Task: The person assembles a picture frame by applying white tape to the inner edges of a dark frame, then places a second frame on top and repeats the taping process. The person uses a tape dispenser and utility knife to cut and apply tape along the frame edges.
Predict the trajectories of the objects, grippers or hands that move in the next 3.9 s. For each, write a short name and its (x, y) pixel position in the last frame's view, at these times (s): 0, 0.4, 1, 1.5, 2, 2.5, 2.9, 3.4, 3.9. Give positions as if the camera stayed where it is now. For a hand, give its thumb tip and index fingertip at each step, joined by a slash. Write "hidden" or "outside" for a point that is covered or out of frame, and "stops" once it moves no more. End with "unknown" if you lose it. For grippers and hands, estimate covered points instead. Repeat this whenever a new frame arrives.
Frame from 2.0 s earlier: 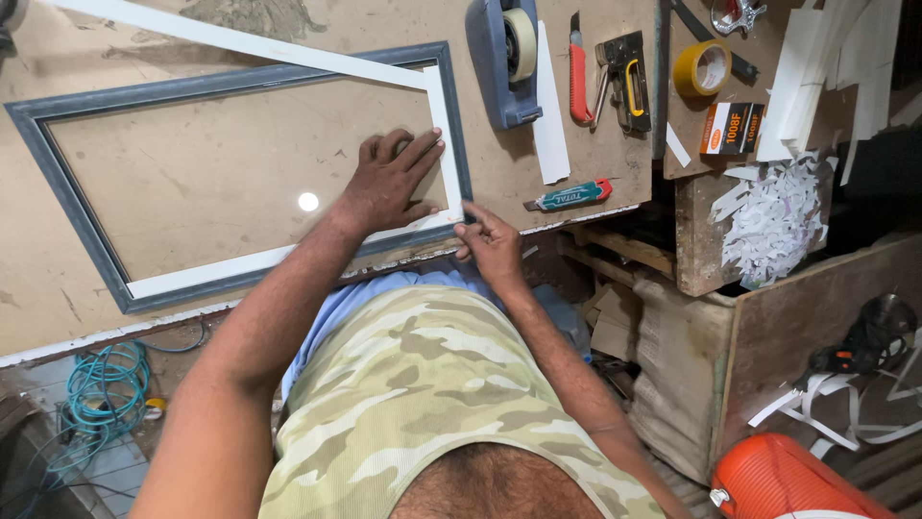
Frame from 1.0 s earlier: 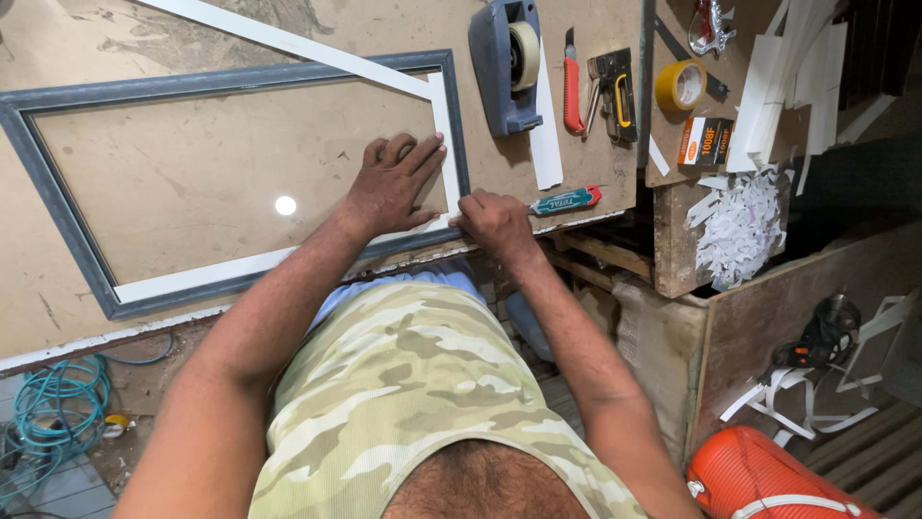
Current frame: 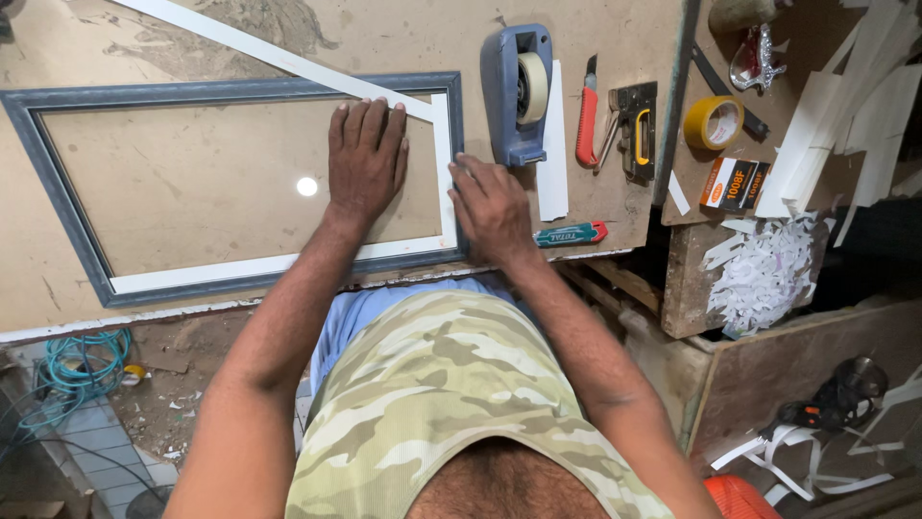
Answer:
long white strip: (259, 49) (235, 105) (231, 120) (225, 108) (221, 119) (229, 116) (227, 115) (227, 118) (239, 113)
left hand: (404, 140)/(398, 105) (410, 152)/(396, 116) (420, 145)/(401, 104) (405, 151)/(383, 108) (223, 146)/(163, 116) (421, 158)/(407, 118) (434, 154)/(410, 108) stops
right hand: (452, 190)/(454, 165) (429, 216)/(426, 176) (426, 218)/(425, 179) (428, 176)/(418, 150) (420, 173)/(408, 148) (448, 191)/(453, 172) (513, 156)/(528, 147) (522, 146)/(523, 154) (553, 141)/(537, 106)

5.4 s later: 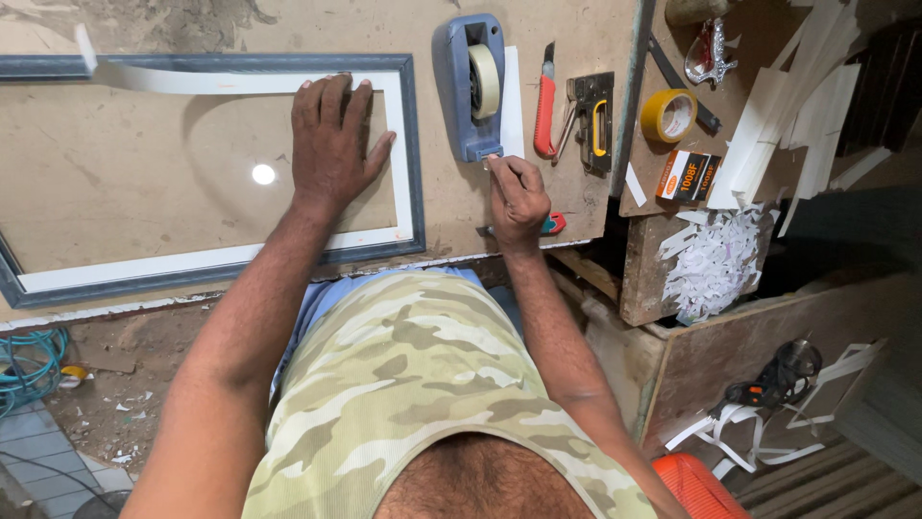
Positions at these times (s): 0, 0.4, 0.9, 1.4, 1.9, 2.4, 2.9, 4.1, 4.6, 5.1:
long white strip: (194, 84) (163, 71) (150, 71) (134, 92) (159, 89) (194, 99) (170, 99) (124, 92) (162, 94) (181, 94)
piece of clear tape: (491, 157) (501, 159) (494, 160) (493, 162) (392, 117) (368, 87) (374, 88) hidden hidden hidden
left hand: (390, 138)/(362, 88) (388, 135)/(363, 81) (388, 134)/(361, 83) (385, 140)/(355, 89) (382, 146)/(348, 93) (381, 153)/(345, 99) (381, 150)/(347, 100) (390, 148)/(380, 89) (393, 148)/(388, 71) (394, 145)/(373, 62)
right hand: (492, 170)/(492, 155) (515, 159)/(495, 162) (492, 165)/(484, 170) (489, 167)/(495, 168) (395, 118)/(396, 116) (379, 69)/(383, 75) (383, 81)/(388, 64) (492, 174)/(511, 154) (497, 144)/(489, 152) (496, 169)/(499, 171)

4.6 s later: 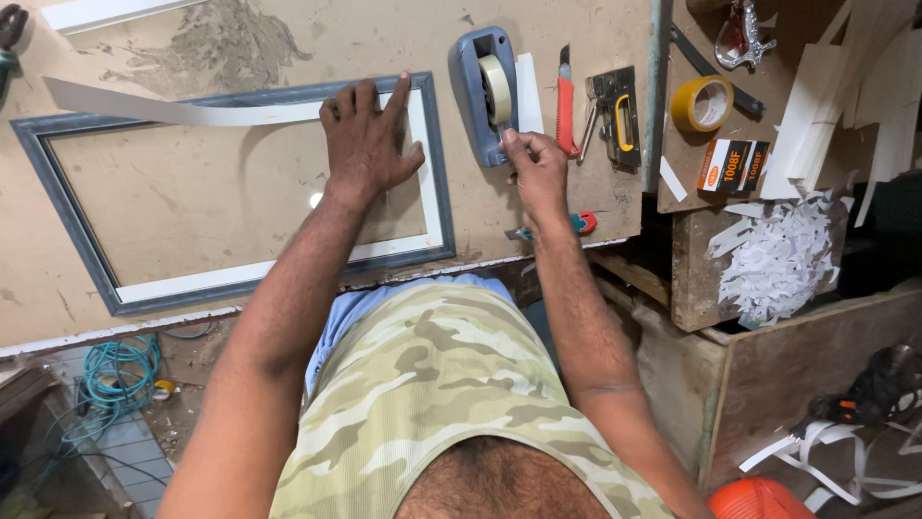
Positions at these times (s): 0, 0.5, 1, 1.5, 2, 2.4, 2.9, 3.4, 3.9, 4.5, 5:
long white strip: (209, 115) (216, 113) (224, 113) (251, 108) (193, 116) (193, 117) (202, 122) (209, 122) (197, 110) stops
short white strip: (529, 108) (529, 108) (535, 115) (525, 106) (528, 121) (573, 139) (149, 191) (89, 202) (85, 219) (93, 217) (101, 215)
left hand: (413, 150)/(402, 78) (414, 148)/(388, 73) (415, 146)/(388, 82) (377, 145)/(363, 102) (256, 122)/(246, 105) (126, 163)/(111, 150) (77, 197)/(43, 160) (74, 195)/(48, 162) (49, 193)/(24, 173) (84, 246)/(73, 223) (105, 274)/(92, 241)
right hand: (509, 136)/(504, 145) (509, 160)/(514, 162) (532, 166)/(547, 156) (518, 171)/(540, 149) (526, 173)/(547, 149) (549, 192)/(578, 171) (176, 246)/(190, 218) (109, 258)/(105, 231) (98, 274)/(71, 250) (144, 276)/(132, 242) (159, 319)/(170, 311)

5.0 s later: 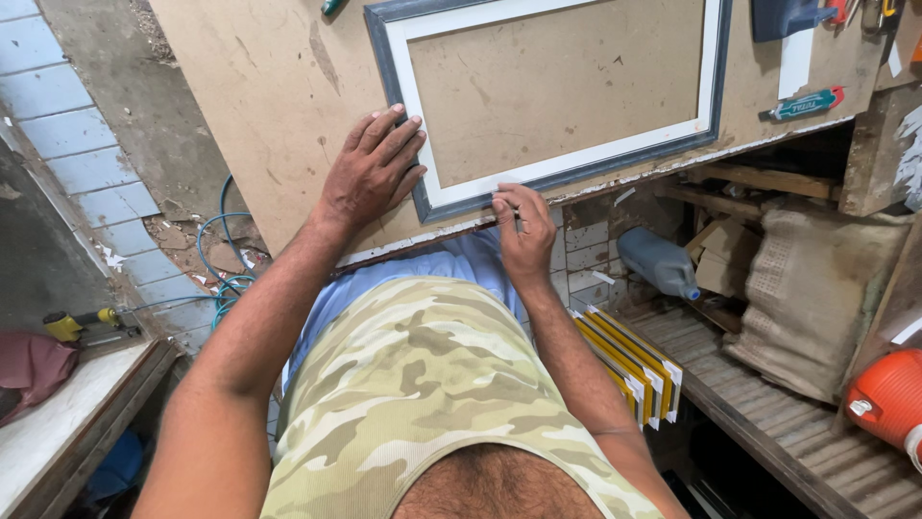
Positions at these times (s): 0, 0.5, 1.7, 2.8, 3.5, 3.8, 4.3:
short white strip: (413, 112) (411, 110) (414, 106) (389, 103) stops
long white strip: (573, 160) (570, 157) (567, 156) (539, 171) stops
piece of clear tape: hidden hidden hidden outside outside (799, 10) (606, 89)
left hand: (422, 169)/(420, 134) (430, 184)/(416, 139) (433, 182)/(420, 132) (418, 212)/(381, 217) (428, 191)/(386, 200) (451, 161)/(410, 160) (613, 101)/(598, 85)
right hand: (496, 200)/(498, 195) (451, 202)/(464, 177) (452, 213)/(485, 192) outside (792, 4)/(793, 5) (788, 11)/(794, 9) (607, 126)/(611, 84)

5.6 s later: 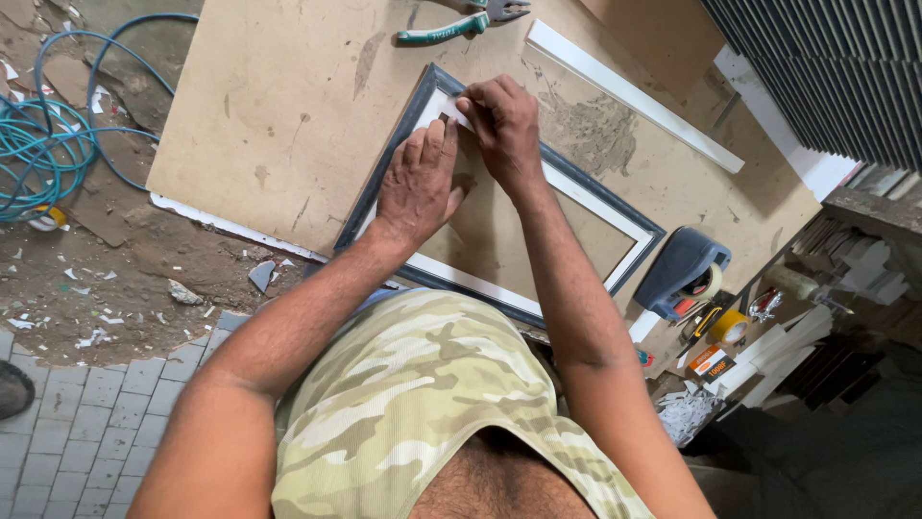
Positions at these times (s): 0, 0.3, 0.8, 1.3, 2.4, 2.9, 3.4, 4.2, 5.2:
piece of clear tape: (452, 111) (452, 110) (453, 121) (456, 109) (443, 94) (443, 94) hidden hidden hidden
left hand: (464, 186)/(449, 124) (467, 188)/(447, 122) (469, 186)/(450, 125) (469, 185)/(448, 122) (457, 168)/(442, 114) (481, 177)/(482, 112) (489, 138)/(485, 89) (523, 130)/(524, 95) outside
right hand: (459, 103)/(466, 100) (458, 95)/(464, 95) (453, 117)/(457, 116) (455, 100)/(462, 98) (437, 154)/(447, 102) (462, 144)/(501, 86) (648, 308)/(670, 292) (672, 431)/(676, 426) (695, 311)/(687, 299)

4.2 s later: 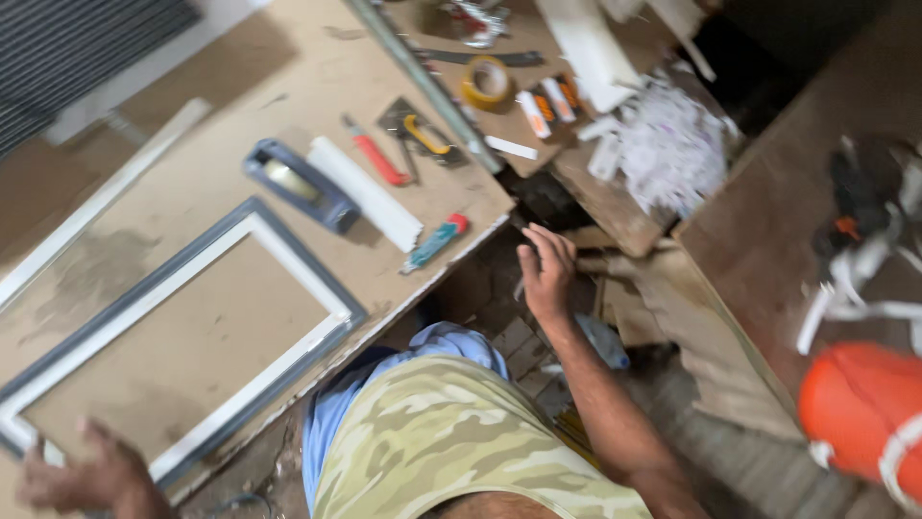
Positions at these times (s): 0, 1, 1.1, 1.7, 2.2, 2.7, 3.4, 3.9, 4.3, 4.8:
dark picture frame with glass: hidden outside outside (57, 321) (155, 410) (152, 400) (144, 410) stops
long white strip: (86, 216) (86, 216) (86, 216) (86, 216) (86, 216) (86, 216) (86, 216) (79, 245) (110, 278) (100, 274)
left hand: (126, 405)/(87, 410) outside outside outside outside outside outside (22, 297)/outside (46, 326)/(27, 314) (39, 332)/(11, 317)
right hand: (523, 245)/(527, 231) (172, 379)/(184, 364) (94, 383)/(107, 361) (314, 321)/(324, 300) (287, 316)/(286, 286) (330, 359)/(319, 318) (327, 365)/(316, 325) (360, 377)/(378, 341) (354, 368)/(376, 334) (299, 352)/(314, 310)

